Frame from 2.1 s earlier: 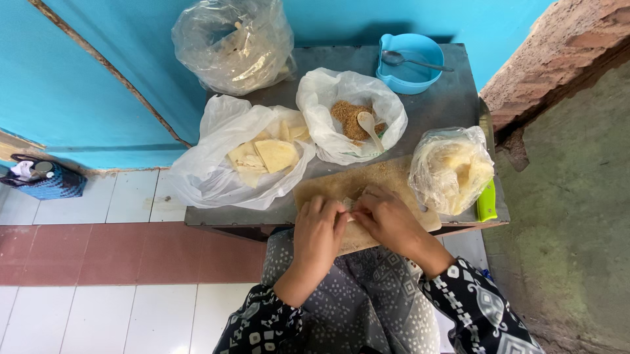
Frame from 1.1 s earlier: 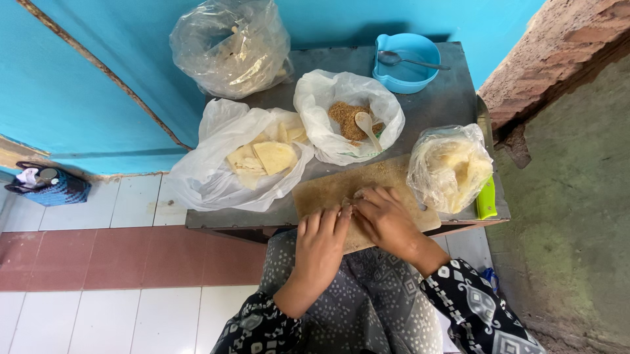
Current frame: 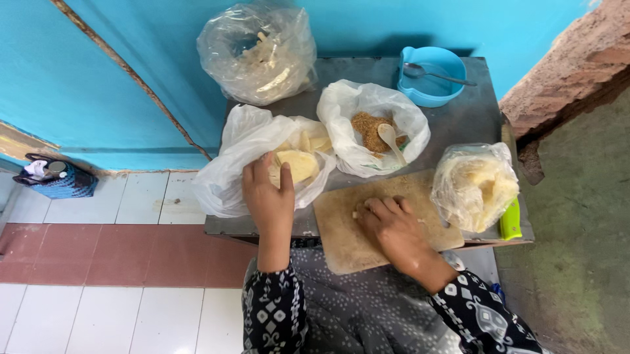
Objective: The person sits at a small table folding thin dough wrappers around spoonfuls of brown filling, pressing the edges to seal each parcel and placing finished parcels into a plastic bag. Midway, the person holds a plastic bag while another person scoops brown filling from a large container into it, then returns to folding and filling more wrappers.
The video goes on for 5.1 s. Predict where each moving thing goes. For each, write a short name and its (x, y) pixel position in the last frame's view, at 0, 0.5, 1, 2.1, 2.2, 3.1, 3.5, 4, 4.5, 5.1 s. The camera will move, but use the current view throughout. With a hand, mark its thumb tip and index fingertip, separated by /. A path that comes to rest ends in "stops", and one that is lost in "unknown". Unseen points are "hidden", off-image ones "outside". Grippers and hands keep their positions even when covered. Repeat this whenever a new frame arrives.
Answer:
small rolled dough parcel: (357, 213) outside hidden hidden hidden hidden hidden hidden hidden hidden
thin dough wrapper: hidden hidden hidden (301, 162) (311, 153) (322, 152) (359, 180) (383, 226) (385, 223) (378, 231)
small stack of dough wrappers: (297, 165) (313, 173) (307, 173) (303, 170) (309, 172) (297, 165) (291, 168) (281, 172) stops
left hand: (286, 166)/(272, 155) (303, 169)/(300, 162) (294, 163)/(296, 153) (297, 170)/(302, 164) (294, 167)/(301, 163) (288, 164)/(297, 162) (306, 178)/(304, 151) (359, 217)/(361, 209) (364, 204)/(367, 192) (360, 227)/(358, 207)
right hand: (364, 226)/(355, 210) (263, 14)/outside (316, 172)/(319, 161) (312, 172)/(315, 163) (322, 162)/(321, 157) (335, 155)/(334, 154) (381, 172)/(371, 173) (382, 219)/(383, 217) (386, 219)/(394, 224) (358, 182)/(357, 169)

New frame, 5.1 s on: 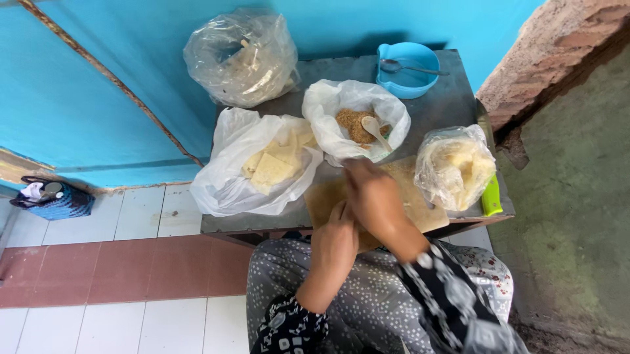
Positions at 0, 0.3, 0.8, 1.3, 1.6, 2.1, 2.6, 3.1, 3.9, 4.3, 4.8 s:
thin triangular dough wrapper: hidden (305, 141) (351, 171) (373, 212) (365, 217) (313, 216) (267, 245) (305, 263) (386, 204) (379, 212) (379, 212)
left hand: (355, 221)/(351, 201) (327, 216)/(323, 203) (338, 178)/(345, 168) (353, 208)/(357, 200) (349, 212)/(350, 207) (321, 224)/(313, 216) (275, 251)/(272, 239) (315, 256)/(310, 243) (367, 196)/(366, 182) (350, 203)/(348, 193) (347, 197)/(341, 201)
right hand: (349, 177)/(347, 164) (314, 138)/(311, 134) (363, 165)/(356, 157) (380, 208)/(374, 197) (372, 212)/(376, 201) (361, 238)/(359, 226) (362, 215)/(363, 207) (305, 154)/(293, 138) (375, 139)/(377, 126) (386, 132)/(382, 124) (385, 135)/(381, 123)

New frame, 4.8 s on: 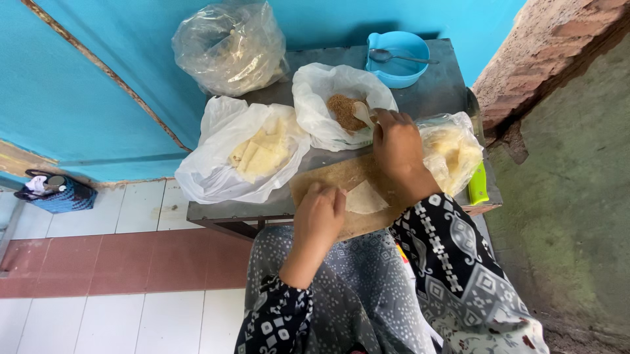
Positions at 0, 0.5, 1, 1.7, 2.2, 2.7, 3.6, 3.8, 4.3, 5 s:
white plastic bag of brown filling: (343, 106) (346, 108) (347, 115) (328, 118) (188, 161) (36, 275) outside outside outside outside
white plastic spoon: (363, 114) (362, 121) (426, 108) (426, 108) (426, 108) hidden hidden hidden hidden hidden
left hand: (341, 190)/(335, 194) (325, 122)/(299, 103) (345, 167)/(335, 142) (322, 162)/(308, 124) (246, 219)/(222, 184) (124, 315)/(79, 301) outside outside outside outside
right hand: (379, 127)/(375, 115) (382, 154)/(379, 146) (469, 170)/(468, 172) (391, 144)/(377, 122) (281, 179)/(259, 162) (173, 230)/(148, 222) outside outside outside outside

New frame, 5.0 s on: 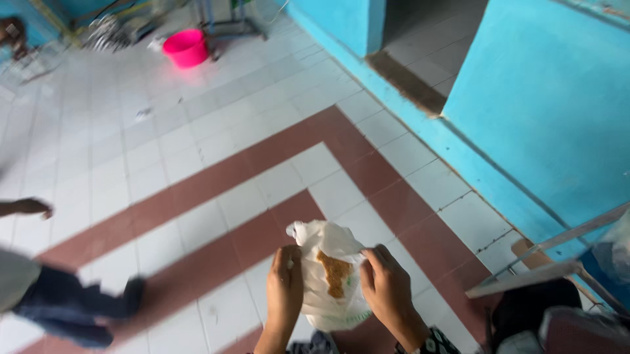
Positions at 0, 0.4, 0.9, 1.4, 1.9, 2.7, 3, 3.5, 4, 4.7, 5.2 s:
white plastic bag of brown filling: (332, 275) (356, 188) (370, 111) (399, 77) (417, 69) (389, 44) (345, 49) (253, 55) (192, 55) (165, 64) (148, 46)
left hand: (296, 259)/(297, 253) (338, 173)/(338, 165) (356, 100)/(357, 85) (391, 62)/(393, 58) (410, 52)/(412, 47) (380, 36)/(383, 32) (325, 37)/(324, 35) (237, 52)/(236, 50) (182, 64)/(159, 64) (139, 62)/(134, 61) (130, 37)/(137, 41)
right hand: (366, 263)/(365, 254) (391, 186)/(392, 180) (404, 110)/(403, 107) (428, 78)/(429, 76) (444, 72)/(444, 72) (415, 41)/(413, 38) (366, 46)/(363, 44) (263, 44)/(257, 44) (204, 42)/(204, 39) (188, 59)/(192, 60) (164, 37)/(169, 41)

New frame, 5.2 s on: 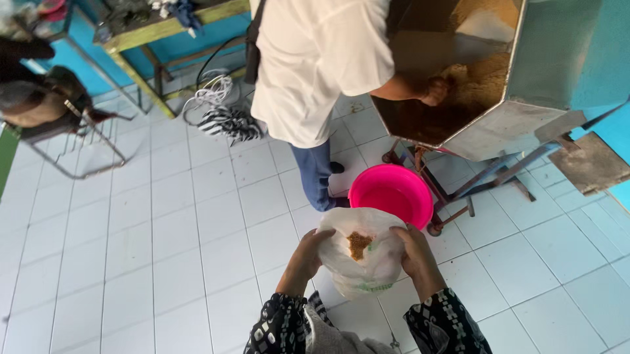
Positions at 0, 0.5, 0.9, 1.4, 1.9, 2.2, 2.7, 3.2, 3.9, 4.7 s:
white plastic bag of brown filling: (360, 251) (371, 196) (375, 188) (382, 185) (381, 180) (377, 179) (372, 177) (373, 177) (384, 171) (382, 176)
left hand: (328, 234)/(334, 233) (343, 168)/(349, 171) (346, 157)/(357, 161) (347, 150)/(360, 153) (349, 146)/(363, 164) (345, 149)/(355, 151) (345, 150)/(358, 152) (344, 149)/(357, 152) (353, 138)/(366, 142) (350, 147)/(363, 149)
right hand: (394, 229)/(392, 225) (410, 187)/(406, 188) (417, 181)/(414, 181) (426, 178)/(422, 175) (425, 172)/(418, 169) (423, 172)/(418, 169) (416, 168)/(417, 165) (417, 168)/(415, 168) (436, 166)/(428, 169) (430, 171)/(421, 172)

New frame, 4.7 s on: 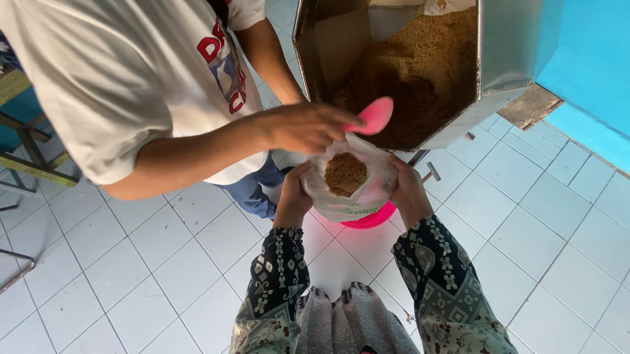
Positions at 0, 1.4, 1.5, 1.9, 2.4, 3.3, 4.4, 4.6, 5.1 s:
white plastic bag of brown filling: (348, 178) (350, 181) (350, 179) (354, 176) (351, 183) (348, 208) (482, 310) outside outside
left hand: (305, 161)/(319, 157) (309, 163)/(322, 160) (310, 162)/(323, 159) (314, 158)/(324, 156) (304, 166)/(317, 166) (311, 186)/(322, 180) (446, 271)/(459, 262) (552, 317)/(564, 317) outside
right hand: (392, 157)/(383, 158) (395, 161)/(386, 163) (396, 160)/(387, 162) (395, 153)/(384, 153) (392, 166)/(386, 162) (393, 198)/(388, 198) (553, 341)/(526, 321) outside outside

